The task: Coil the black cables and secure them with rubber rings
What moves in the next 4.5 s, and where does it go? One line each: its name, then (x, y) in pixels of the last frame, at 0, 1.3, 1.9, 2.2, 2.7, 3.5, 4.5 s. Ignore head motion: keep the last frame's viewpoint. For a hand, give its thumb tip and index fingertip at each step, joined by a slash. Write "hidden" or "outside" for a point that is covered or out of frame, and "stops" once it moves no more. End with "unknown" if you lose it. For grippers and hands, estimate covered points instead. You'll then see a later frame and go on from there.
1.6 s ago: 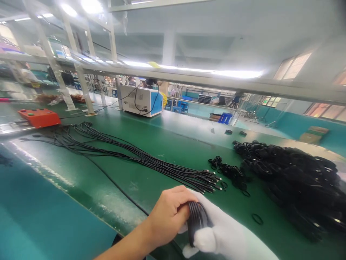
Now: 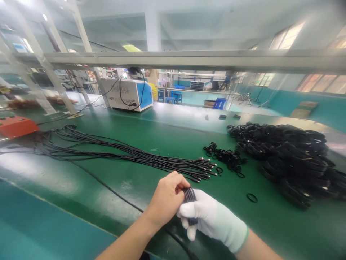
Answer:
black cable: (190, 202) (213, 176) (212, 197) (203, 188) (197, 191) (208, 194) (191, 188)
black rubber ring: (252, 197) (197, 175) (192, 213) (190, 190) (191, 189) (196, 192) hidden
left hand: (181, 192)/(190, 192) (197, 178)/(192, 181) (186, 218)/(190, 216) (185, 206)/(195, 181) (190, 200)/(192, 199) (193, 192)/(191, 186) (182, 183)/(192, 179)
right hand: (180, 212)/(179, 208) (201, 176)/(204, 168) (195, 205)/(194, 196) (194, 200)/(188, 180) (191, 201)/(188, 182) (214, 211)/(194, 188) (193, 193)/(184, 177)

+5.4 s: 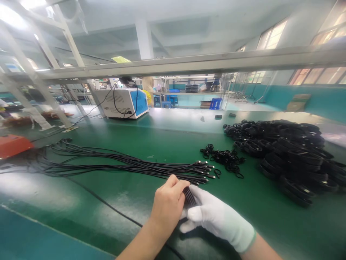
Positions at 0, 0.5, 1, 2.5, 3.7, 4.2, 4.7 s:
black cable: (189, 198) (192, 198) (187, 191) hidden hidden hidden hidden
black cable: (100, 199) (100, 199) (100, 199) (129, 204) (202, 224) (136, 187) (197, 201)
left hand: (177, 192)/(191, 186) (184, 188)/(191, 180) (181, 192)/(185, 181) (177, 199)/(179, 191) unknown
right hand: (189, 218)/(180, 194) (197, 193)/(184, 193) (188, 200)/(182, 184) (174, 207)/(169, 216) (218, 161)/(210, 162) (195, 210)/(175, 214) (199, 183)/(189, 182)

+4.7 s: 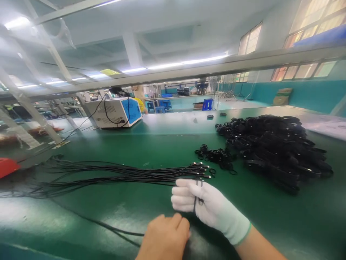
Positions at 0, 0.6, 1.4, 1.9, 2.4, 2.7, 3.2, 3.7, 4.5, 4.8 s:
black cable: (194, 204) (197, 208) (193, 211) (181, 243) (187, 218) (189, 207) (178, 231) (182, 236) (178, 223) (182, 231)
right hand: (192, 185)/(183, 186) (197, 199)/(178, 192) (191, 197)/(183, 196) (176, 239)/(168, 241) (184, 202)/(174, 197) (189, 188)/(180, 182) (173, 217)/(165, 221) (179, 227)/(165, 237) (181, 241)/(169, 253) (181, 257)/outside

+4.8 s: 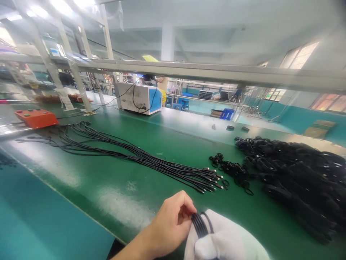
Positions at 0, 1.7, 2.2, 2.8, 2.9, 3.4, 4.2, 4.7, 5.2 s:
black cable: (201, 225) (204, 223) (201, 216) (197, 217) (198, 216) (199, 209) (203, 211) (218, 204) (243, 191)
black rubber ring: (249, 192) (249, 192) (249, 192) (249, 192) (249, 192) (249, 192) (249, 192) (249, 192) (224, 179)
left hand: (188, 220)/(193, 217) (193, 210)/(209, 218) (192, 201)/(195, 199) (191, 203)/(190, 198) (190, 204)/(190, 200) (191, 213)/(192, 208) (189, 198)/(200, 201) (216, 175)/(217, 178) (251, 185)/(252, 187)

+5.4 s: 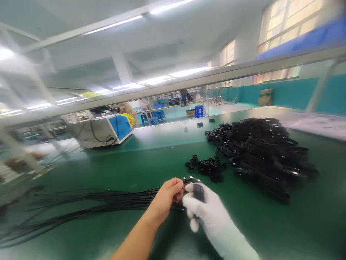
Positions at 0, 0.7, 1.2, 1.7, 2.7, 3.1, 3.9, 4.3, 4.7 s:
black cable: (198, 196) (185, 240) (176, 232) (174, 240) (176, 239) (170, 232) (165, 230) (162, 237) (167, 231)
black rubber ring: (183, 188) (177, 249) (171, 233) (171, 238) (182, 236) hidden hidden hidden hidden
left hand: (186, 183)/(183, 190) (152, 252)/(158, 253) outside/(168, 219) outside/(169, 256) (159, 225)/(163, 210) (166, 224)/(171, 212) (168, 230)/(164, 236) (154, 231)/(167, 220) (158, 221)/(165, 208)
right hand: (183, 200)/(184, 191) (182, 235)/(173, 229) (164, 253)/(164, 223) (169, 258)/(165, 229) outside/(163, 234) (181, 201)/(158, 229) (162, 246)/(159, 226) outside/(154, 234) (170, 230)/(158, 230)

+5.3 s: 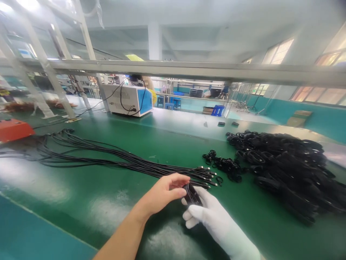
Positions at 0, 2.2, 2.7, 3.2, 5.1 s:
right hand: (189, 209)/(186, 190) (256, 177)/(257, 172) (299, 161)/(302, 158) (290, 147)/(285, 145) unknown

